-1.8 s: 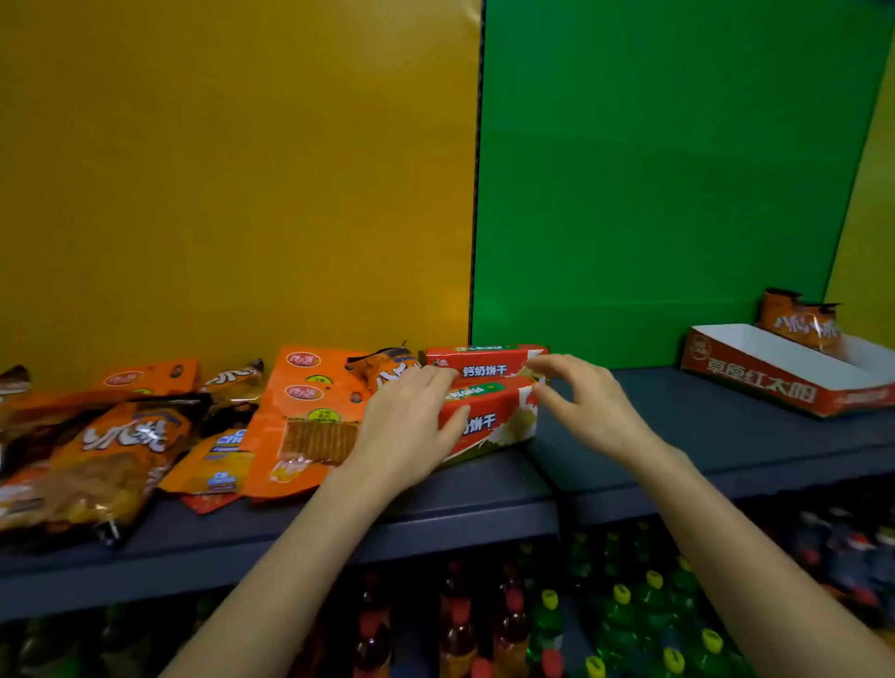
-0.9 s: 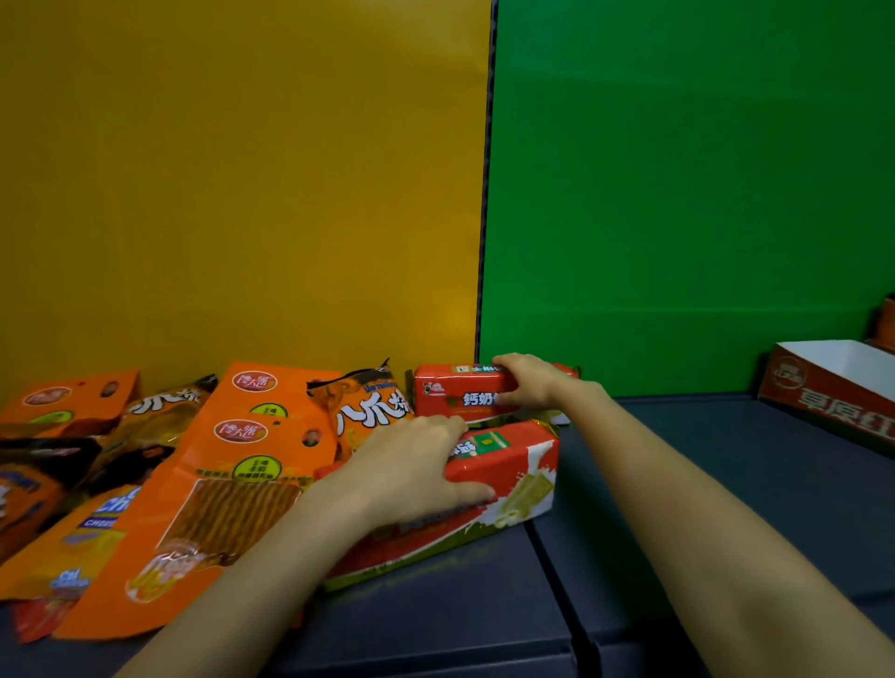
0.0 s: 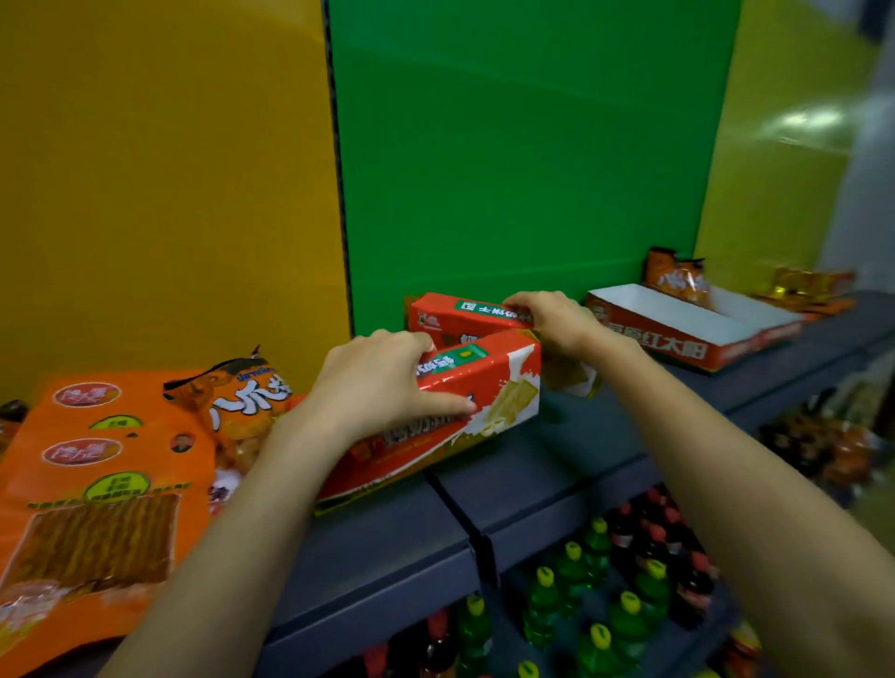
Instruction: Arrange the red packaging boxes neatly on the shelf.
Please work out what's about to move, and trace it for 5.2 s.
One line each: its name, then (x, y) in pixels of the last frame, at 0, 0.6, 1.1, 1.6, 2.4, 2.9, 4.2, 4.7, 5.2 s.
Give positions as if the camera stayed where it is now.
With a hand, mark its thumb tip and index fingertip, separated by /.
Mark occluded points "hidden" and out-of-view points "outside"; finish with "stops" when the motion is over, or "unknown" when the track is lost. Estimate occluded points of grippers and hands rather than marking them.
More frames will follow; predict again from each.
red biscuit box: (420, 417) (787, 407) outside outside outside outside outside outside outside
red biscuit box: (496, 328) outside outside outside outside outside outside outside outside
left hand: (488, 400)/(446, 352) (867, 403)/(784, 355) outside outside outside outside (892, 252)/(864, 255) (861, 267)/(837, 272) (866, 267)/(877, 270)
right hand: (501, 336)/(499, 304) outside outside outside outside outside outside outside (893, 262)/(873, 273)

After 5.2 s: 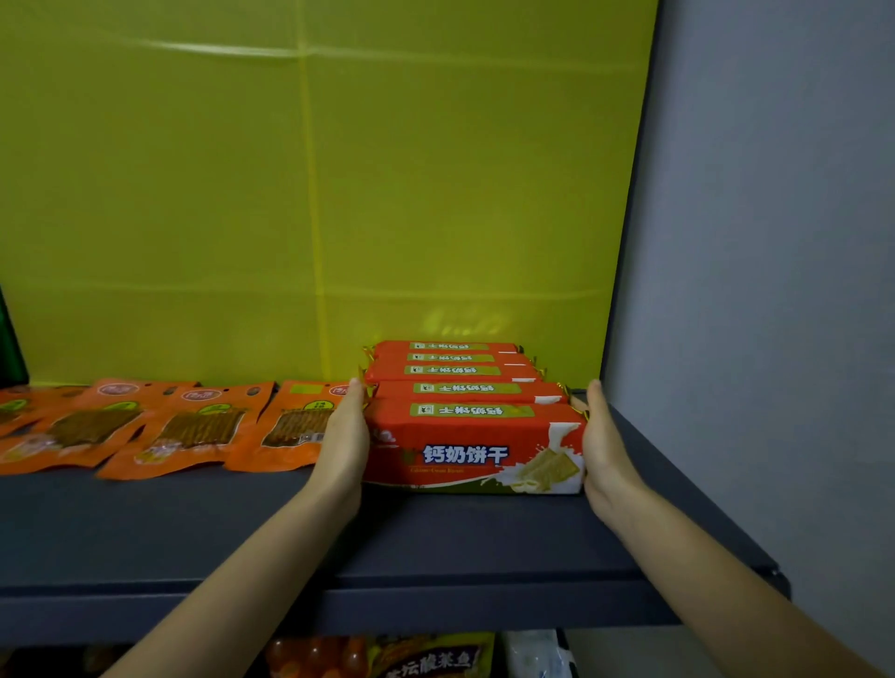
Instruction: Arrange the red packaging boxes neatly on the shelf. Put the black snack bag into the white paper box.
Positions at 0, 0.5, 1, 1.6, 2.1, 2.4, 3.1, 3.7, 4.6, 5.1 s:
red biscuit box: (468, 391) (458, 389) (474, 422) stops
left hand: (362, 376)/(395, 393) (374, 363)/(372, 371) (184, 411)/(169, 420) outside unknown
right hand: (586, 380)/(536, 399) (557, 375)/(551, 378) (307, 411)/(302, 398) outside outside outside outside outside outside outside

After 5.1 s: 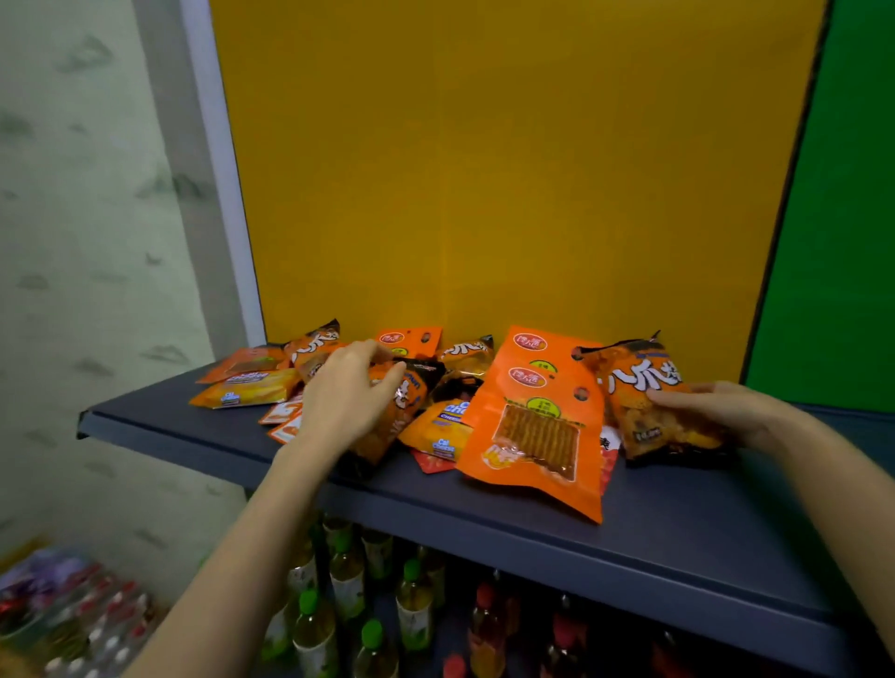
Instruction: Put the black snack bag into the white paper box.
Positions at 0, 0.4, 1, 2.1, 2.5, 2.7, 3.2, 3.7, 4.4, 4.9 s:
black and orange snack bag: (653, 400) (650, 330) (590, 377) outside hidden hidden hidden hidden hidden outside
black and orange snack bag: (386, 408) (379, 411) (370, 407) outside outside outside hidden hidden outside outside
left hand: (401, 355)/(391, 352) (385, 389)/(344, 380) (385, 407)/(362, 392) outside outside unknown
right hand: (632, 399)/(666, 400) (620, 338)/(633, 335) (555, 380)/(578, 371) outside unknown

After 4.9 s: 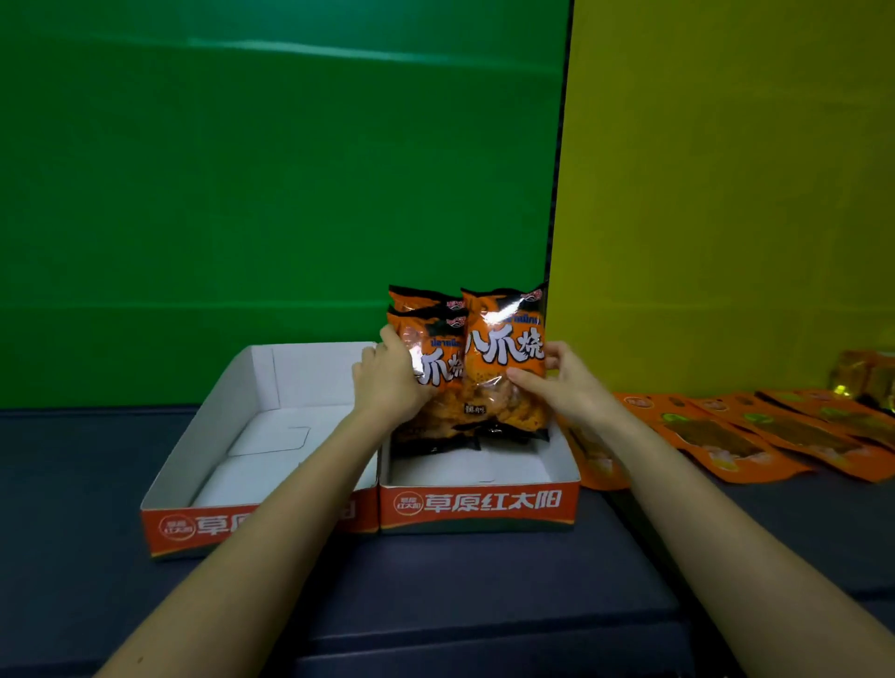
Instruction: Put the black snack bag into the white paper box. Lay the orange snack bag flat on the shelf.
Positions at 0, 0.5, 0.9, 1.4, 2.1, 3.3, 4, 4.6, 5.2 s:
black and orange snack bag: (503, 362) (504, 369) (494, 385) (491, 389) hidden hidden hidden hidden (485, 382)
black and orange snack bag: (434, 379) (429, 379) (422, 380) (419, 379) (414, 364) stops
left hand: (439, 382)/(395, 336) (431, 387)/(394, 351) (429, 389)/(396, 349) (402, 373)/(378, 348) outside outside outside outside outside
right hand: (508, 368)/(534, 341) (496, 396)/(541, 343) (483, 380)/(533, 339) (476, 376)/(505, 321) outside outside outside outside outside

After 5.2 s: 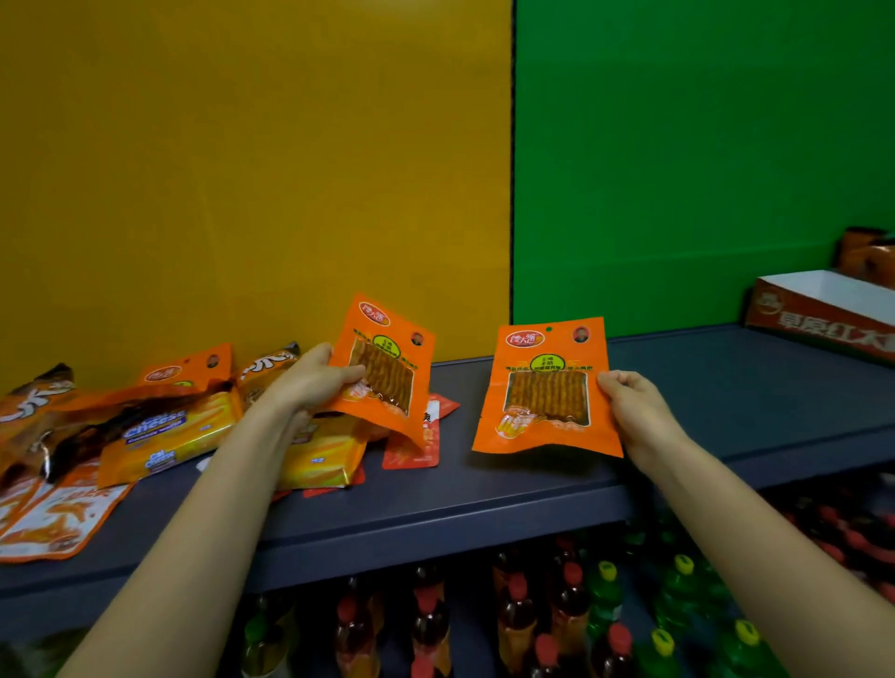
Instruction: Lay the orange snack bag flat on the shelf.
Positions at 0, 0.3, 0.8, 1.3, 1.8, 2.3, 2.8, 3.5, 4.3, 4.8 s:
flat orange snack bag: (548, 390) (679, 387) outside outside outside outside outside outside hidden hidden
flat orange snack bag: (382, 369) (512, 354) (862, 379) outside outside outside outside outside outside hidden
left hand: (366, 368)/(362, 361) (496, 358)/(482, 341) (859, 381)/(828, 366) outside outside outside outside outside outside outside
right hand: (601, 369)/(592, 376) (735, 368)/(728, 376) outside outside outside outside outside outside outside outside

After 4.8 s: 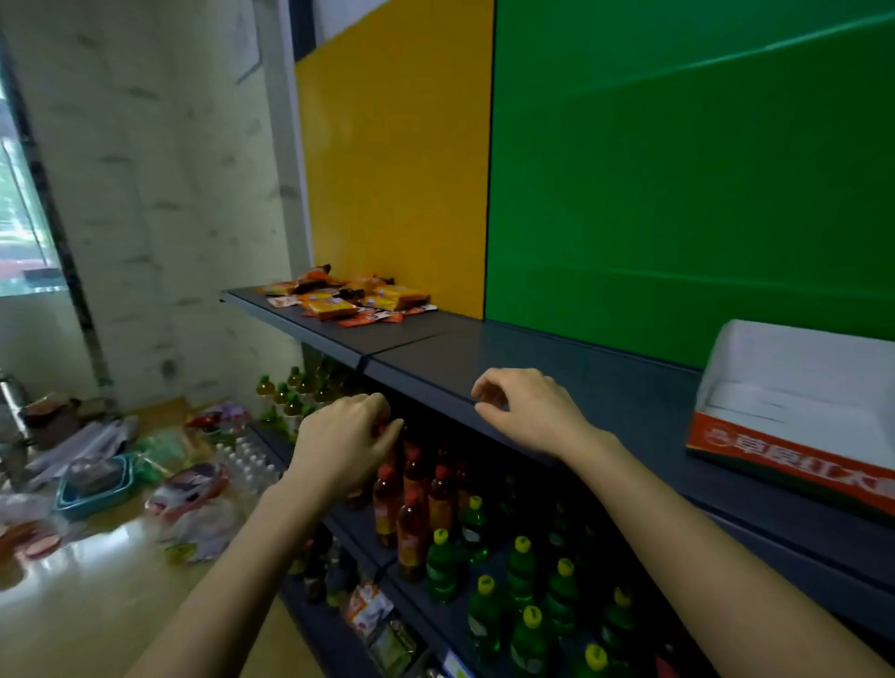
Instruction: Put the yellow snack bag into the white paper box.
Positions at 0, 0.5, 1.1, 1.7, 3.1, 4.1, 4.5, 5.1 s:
yellow cheese wafer pack: (329, 306) (329, 306) (329, 306) (329, 307) (329, 300) (449, 370) (573, 399) (773, 339)
yellow cheese wafer pack: (400, 294) (400, 294) (400, 294) (398, 293) (407, 280) (512, 389) (659, 451) outside
left hand: (405, 407)/(388, 406) (302, 355)/(288, 356) (301, 302)/(294, 304) (333, 304)/(324, 299) (323, 288)/(331, 289) (442, 346)/(446, 349) (551, 365)/(576, 369) (750, 318)/(757, 313)
right hand: (474, 399)/(470, 389) (359, 345)/(358, 340) (363, 302)/(366, 301) (394, 280)/(418, 291) (402, 273)/(403, 276) (521, 383)/(542, 396) (704, 453)/(731, 474) outside

